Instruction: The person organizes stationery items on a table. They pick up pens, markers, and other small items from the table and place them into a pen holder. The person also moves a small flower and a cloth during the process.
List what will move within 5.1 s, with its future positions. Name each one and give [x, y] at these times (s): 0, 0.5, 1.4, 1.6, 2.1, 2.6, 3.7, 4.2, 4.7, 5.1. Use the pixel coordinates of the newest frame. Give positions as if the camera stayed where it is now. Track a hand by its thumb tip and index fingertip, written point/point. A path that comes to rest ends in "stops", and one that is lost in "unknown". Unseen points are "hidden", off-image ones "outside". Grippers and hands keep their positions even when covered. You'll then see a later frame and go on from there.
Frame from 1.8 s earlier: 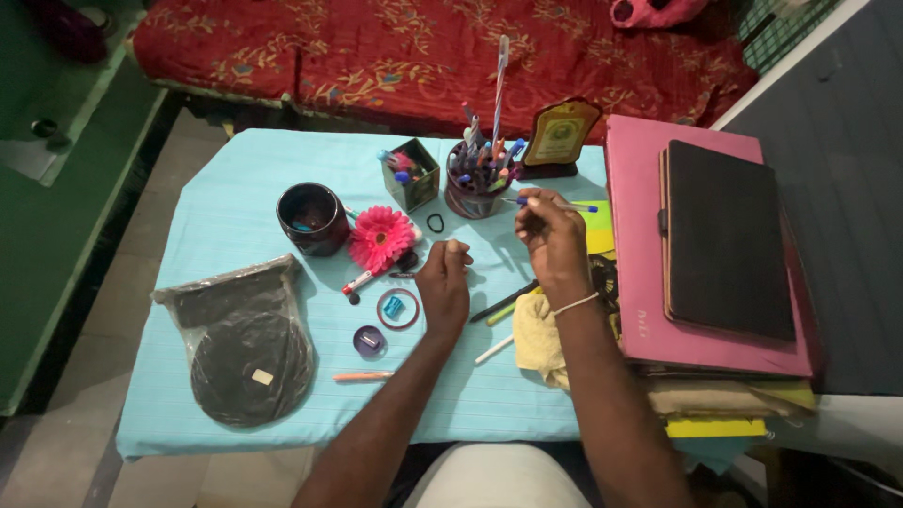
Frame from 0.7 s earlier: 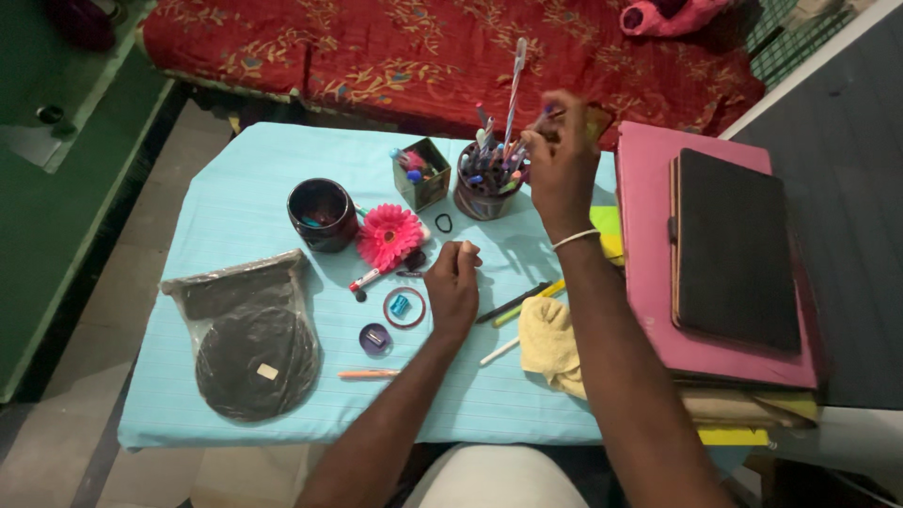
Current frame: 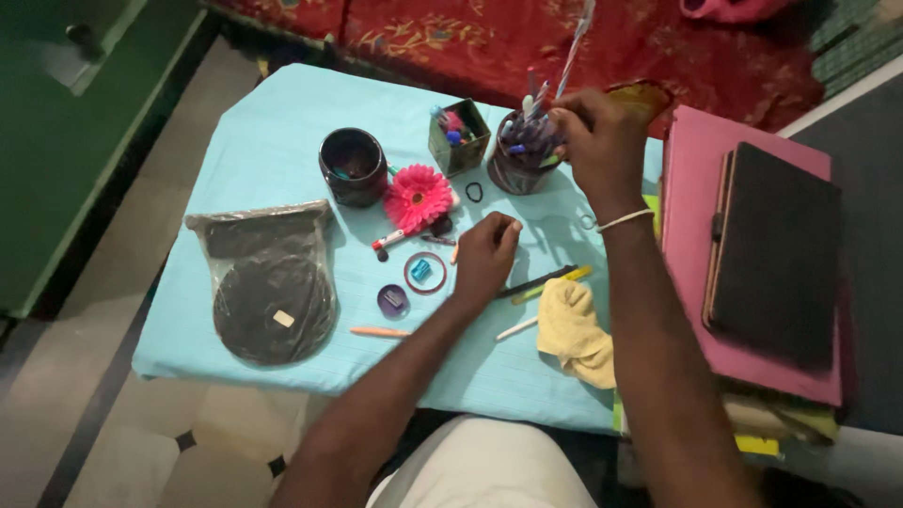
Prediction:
yellow-green pen: [550, 285] [550, 285] [550, 285] [550, 285] [550, 285] [550, 285] [549, 285] [562, 240] [581, 174] [599, 176]
black pen: [536, 282] [536, 282] [536, 282] [536, 282] [536, 282] [536, 282] [539, 277] [518, 269] [473, 197] [513, 172]
left hand: [516, 227]/[514, 229] [458, 213]/[461, 209] [509, 239]/[507, 230] [511, 248]/[510, 242] [505, 247]/[505, 243] [507, 252]/[505, 247] [525, 287]/[524, 283] [501, 270]/[495, 264] [451, 211]/[447, 203] [501, 181]/[495, 166]
right hand: [558, 111]/[554, 112] [553, 123]/[553, 121] [558, 120]/[562, 113] [555, 106]/[561, 101] [550, 110]/[559, 106] [556, 117]/[568, 115] [558, 268]/[545, 254] [541, 273]/[533, 267] [571, 192]/[569, 179] [580, 186]/[586, 165]

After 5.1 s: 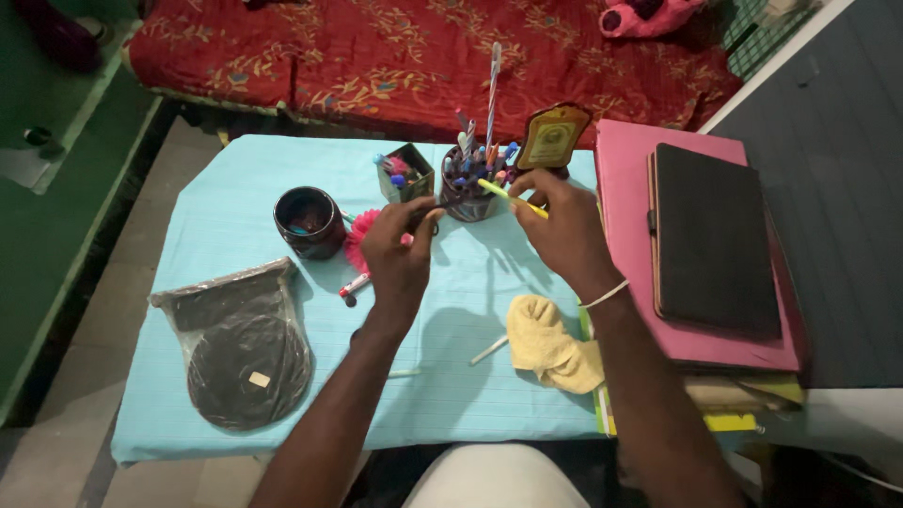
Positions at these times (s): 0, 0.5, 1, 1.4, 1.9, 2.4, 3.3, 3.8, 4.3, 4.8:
yellow-green pen: [512, 199] [526, 194] [572, 137] [526, 107] [505, 127] [494, 125] [491, 133] [489, 145] [478, 154] [479, 161]
black pen: [446, 205] [454, 185] [444, 203] [470, 250] [466, 252] [465, 253] [460, 255] stops
left hand: [440, 213]/[432, 200] [459, 191]/[450, 180] [415, 197]/[417, 198] [446, 236]/[450, 242] [443, 237]/[448, 244] stops
right hand: [513, 207]/[516, 186] [528, 201]/[529, 187] [557, 130]/[565, 127] [520, 93]/[532, 66] [501, 112]/[509, 98] [493, 111]/[493, 91] [499, 112]/[497, 95] [499, 116]/[497, 104] [480, 131]/[478, 106] [490, 142]/[486, 123]

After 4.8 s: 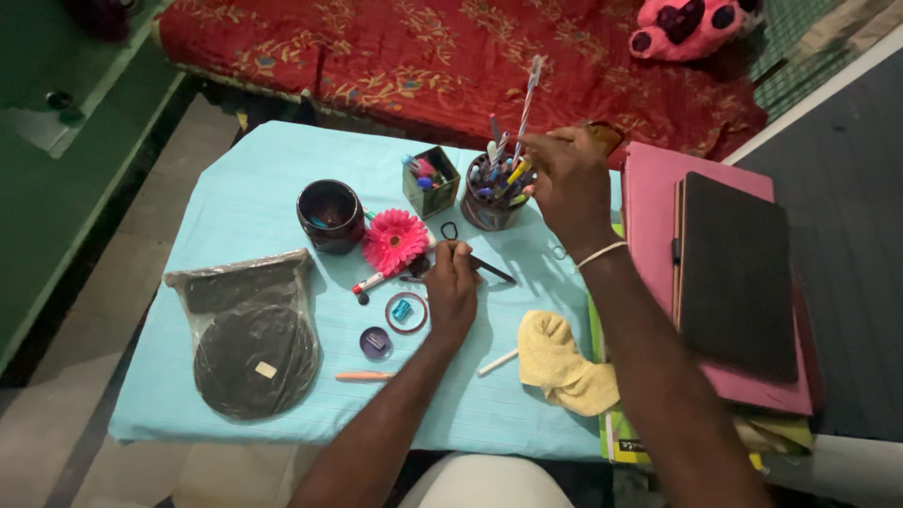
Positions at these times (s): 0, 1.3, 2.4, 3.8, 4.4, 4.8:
yellow-green pen: [516, 174] [527, 133] [509, 163] [518, 165] stops
black pen: [483, 265] [481, 265] [484, 263] [496, 242] [523, 235] [521, 233]
left hand: [462, 244]/[468, 252] [463, 242]/[468, 252] [466, 240]/[469, 251] [451, 245]/[466, 253] [492, 260]/[493, 257] [494, 261]/[497, 258]
right hand: [529, 156]/[528, 137] [563, 111]/[571, 103] [524, 144]/[528, 142] [523, 245]/[524, 231] [533, 225]/[555, 202] [528, 220]/[553, 207]

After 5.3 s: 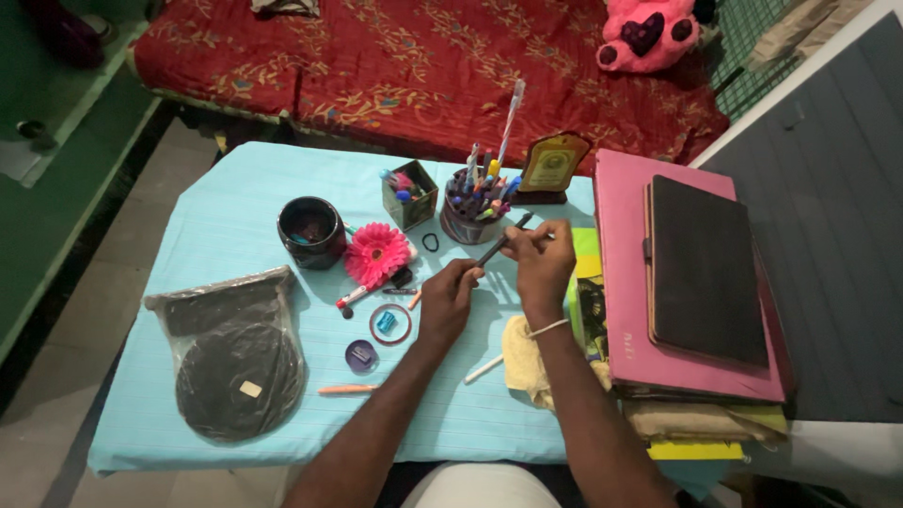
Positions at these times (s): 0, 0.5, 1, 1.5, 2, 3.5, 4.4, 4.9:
black pen: [502, 241] [482, 180] [474, 182] [471, 192] hidden hidden hidden hidden
short orange crayon: [416, 299] [416, 299] [416, 299] [416, 299] [416, 299] [430, 306] [449, 261] [418, 256]
short dark purple crayon: [401, 291] [401, 291] [401, 291] [401, 291] [401, 291] [417, 288] [409, 266] [411, 263]
left hand: [476, 269]/[476, 265] [481, 269]/[474, 270] [478, 268]/[473, 270] [478, 270]/[472, 271] [477, 269]/[472, 267] [397, 308]/[404, 289] [410, 279]/[412, 268] [413, 268]/[411, 254]
right hand: [510, 227]/[533, 229] [482, 181]/[494, 166] [467, 183]/[480, 172] [469, 186]/[473, 179] [459, 198]/[462, 193] [429, 309]/[440, 298] [453, 266]/[452, 259] [419, 262]/[415, 255]

